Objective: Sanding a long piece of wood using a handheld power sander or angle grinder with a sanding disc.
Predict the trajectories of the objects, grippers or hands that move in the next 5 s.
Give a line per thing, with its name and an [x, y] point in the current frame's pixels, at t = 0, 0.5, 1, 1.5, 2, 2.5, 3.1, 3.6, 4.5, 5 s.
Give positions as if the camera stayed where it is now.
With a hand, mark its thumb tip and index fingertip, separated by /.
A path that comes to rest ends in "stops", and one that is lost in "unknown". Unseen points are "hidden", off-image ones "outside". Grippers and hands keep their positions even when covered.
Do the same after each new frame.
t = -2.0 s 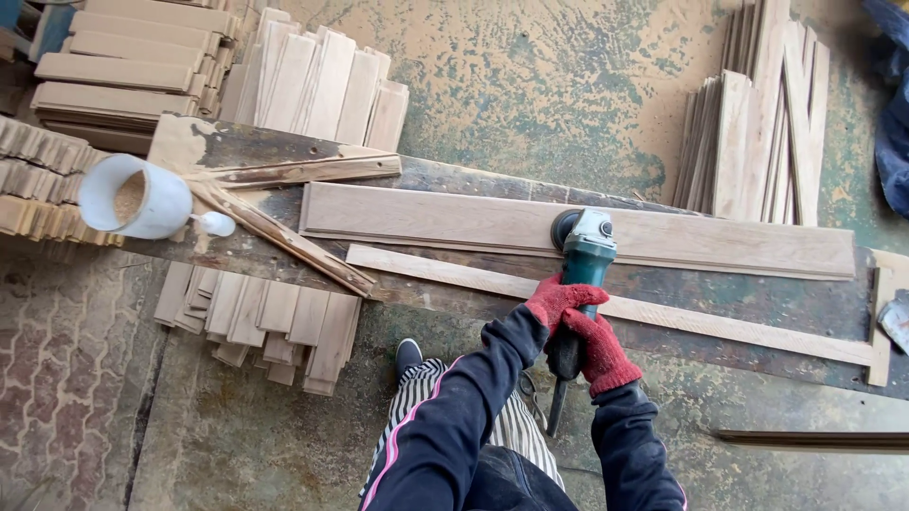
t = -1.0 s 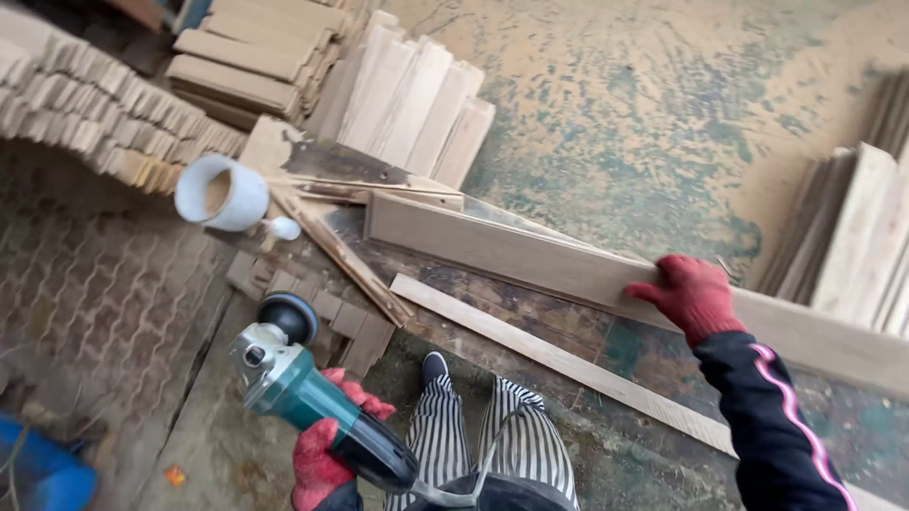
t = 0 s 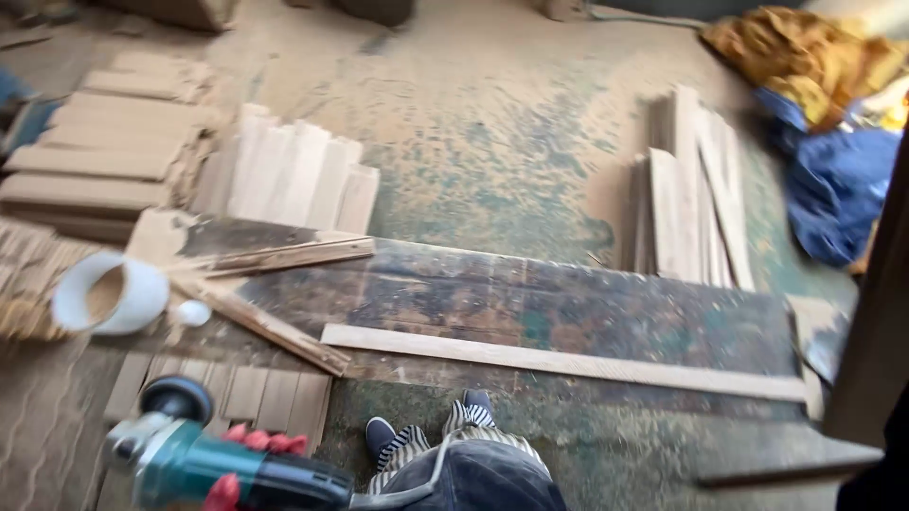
teal angle grinder with sanding disc: hidden hidden hidden [290, 423] [315, 432] [338, 420] [339, 373] [335, 346] [519, 382] [518, 377]
long wide wooden plank: [693, 264] [798, 248] [503, 307] [533, 325] [536, 316] [558, 338] [537, 332] stops

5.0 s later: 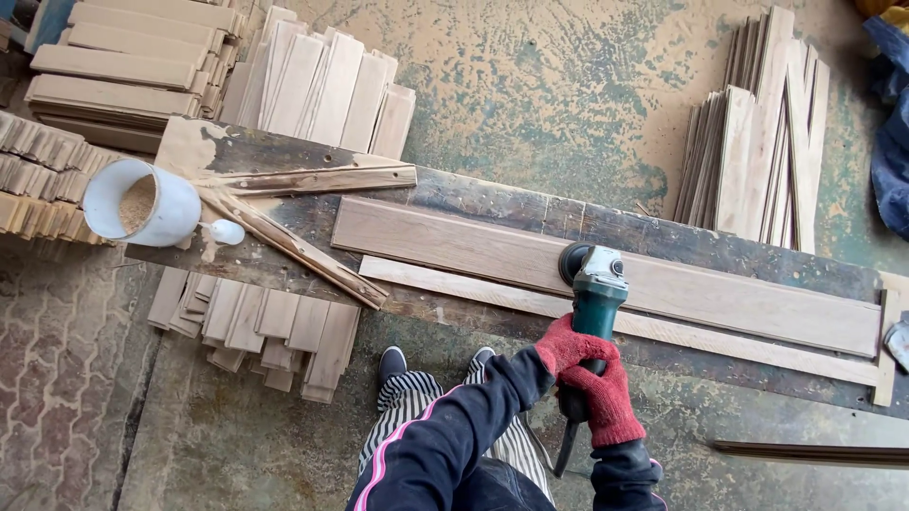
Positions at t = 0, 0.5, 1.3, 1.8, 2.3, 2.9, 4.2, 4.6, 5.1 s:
teal angle grinder with sanding disc: [592, 319] [543, 300] [445, 270] [426, 268] [537, 304] [541, 309] [447, 276] [434, 275] [402, 267]
left hand: [609, 354]/[596, 333] [560, 331]/[551, 313] [474, 291]/[463, 277] [464, 286]/[450, 271] [555, 335]/[547, 315] [553, 343]/[549, 323] [472, 300]/[462, 284] [463, 296]/[451, 282] [433, 287]/[423, 275]
right hand: [572, 373]/[586, 348] [529, 357]/[540, 331] [413, 336]/[431, 310] [398, 334]/[407, 307] [522, 365]/[533, 337] [521, 367]/[537, 338] [417, 341]/[428, 321] [402, 341]/[411, 317] [369, 337]/[378, 313]

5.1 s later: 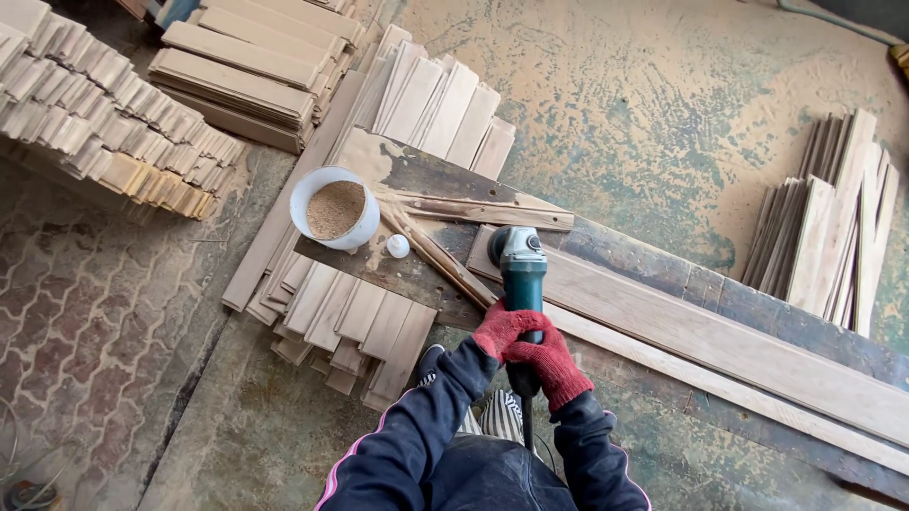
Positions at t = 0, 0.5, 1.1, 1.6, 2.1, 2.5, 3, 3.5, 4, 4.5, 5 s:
teal angle grinder with sanding disc: [523, 292] [522, 285] [512, 293] [512, 295] [504, 293] [548, 293] [611, 329] [515, 286] [567, 316] [675, 376] [586, 342]
left hand: [541, 316]/[522, 301] [545, 309]/[529, 297] [536, 316]/[519, 302] [538, 319]/[519, 305] [534, 314]/[512, 301] [565, 320]/[549, 302] [623, 363]/[609, 345] [534, 311]/[517, 295] [586, 337]/[570, 319] [691, 405]/[677, 384] [604, 358]/[595, 345]
right hand: [502, 357]/[509, 335] [498, 348]/[505, 328] [495, 362]/[499, 337] [494, 362]/[500, 336] [489, 355]/[495, 329] [520, 352]/[534, 333] [584, 375]/[592, 357] [491, 349]/[502, 325] [538, 372]/[554, 354] [643, 426]/[646, 409] [564, 401]/[573, 379]

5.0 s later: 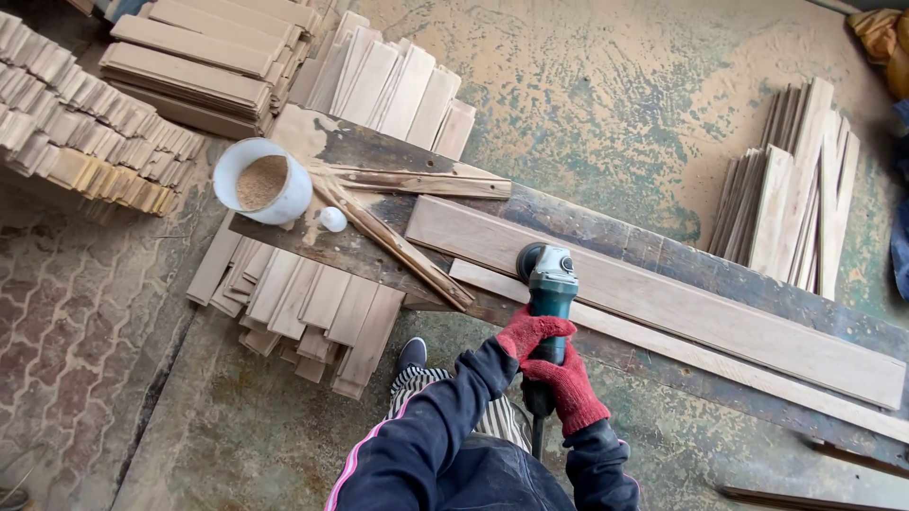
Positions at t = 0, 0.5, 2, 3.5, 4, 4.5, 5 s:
teal angle grinder with sanding disc: [548, 311] [471, 282] [482, 282] [595, 303] [634, 325] [600, 310] [644, 332]
left hand: [566, 326]/[560, 315] [496, 290]/[486, 284] [507, 291]/[492, 285] [615, 322]/[608, 315] [654, 349]/[643, 336] [624, 325]/[616, 320] [666, 353]/[651, 341]
right hand: [525, 368]/[536, 348] [441, 343]/[461, 322] [453, 339]/[474, 320] [590, 366]/[581, 354] [631, 376]/[607, 373] [604, 363]/[589, 361] [637, 384]/[615, 385]

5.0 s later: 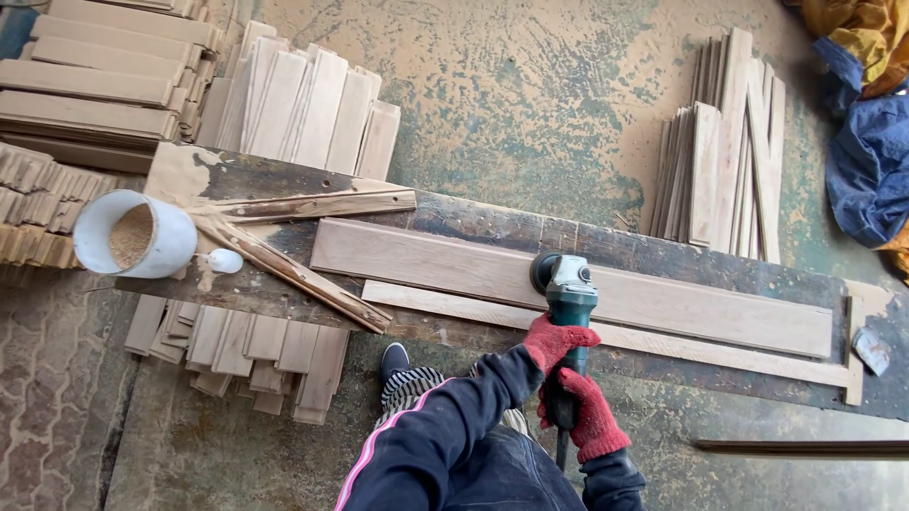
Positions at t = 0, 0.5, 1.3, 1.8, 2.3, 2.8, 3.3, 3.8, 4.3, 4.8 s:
teal angle grinder with sanding disc: [570, 321] [425, 297] [509, 306] [581, 326] [422, 285] [401, 278] [589, 316] [470, 292] [442, 292] [564, 328]
left hand: [590, 339]/[579, 327] [450, 305]/[445, 299] [531, 324]/[523, 314] [602, 345]/[588, 331] [454, 294]/[444, 287] [432, 283]/[421, 279] [609, 336]/[593, 323] [496, 301]/[483, 293] [470, 299]/[460, 294] [584, 350]/[572, 336]
right hand: [567, 375]/[550, 379] [436, 350]/[438, 350] [514, 364]/[503, 365] [576, 365]/[556, 369] [402, 337]/[413, 337] [392, 328]/[406, 328] [581, 359]/[564, 362] [463, 342]/[471, 343] [440, 343]/[450, 342] [557, 375]/[543, 376]

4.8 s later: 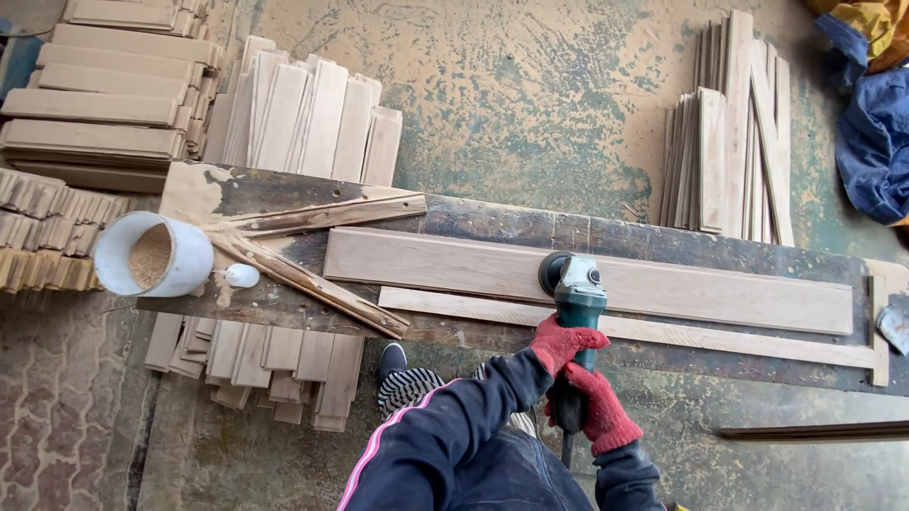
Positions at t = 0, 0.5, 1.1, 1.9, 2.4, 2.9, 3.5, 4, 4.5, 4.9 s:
teal angle grinder with sanding disc: [577, 319] [447, 311] [524, 329] [468, 321] [537, 328] [389, 312] [469, 322] [524, 331] [386, 288] [424, 297]
left hand: [598, 341]/[585, 327] [468, 329]/[462, 318] [544, 339]/[530, 323] [499, 329]/[485, 320] [557, 348]/[545, 333] [410, 321]/[409, 317] [489, 338]/[480, 326] [543, 349]/[533, 334] [418, 290]/[411, 287] [455, 297]/[444, 293]
right hand: [572, 368]/[558, 369] [448, 365]/[445, 362] [502, 376]/[508, 381] [467, 378]/[476, 375] [533, 382]/[524, 381] [400, 362]/[403, 358] [471, 375]/[469, 375] [517, 381]/[510, 381] [366, 345]/[383, 347] [411, 350]/[425, 354]

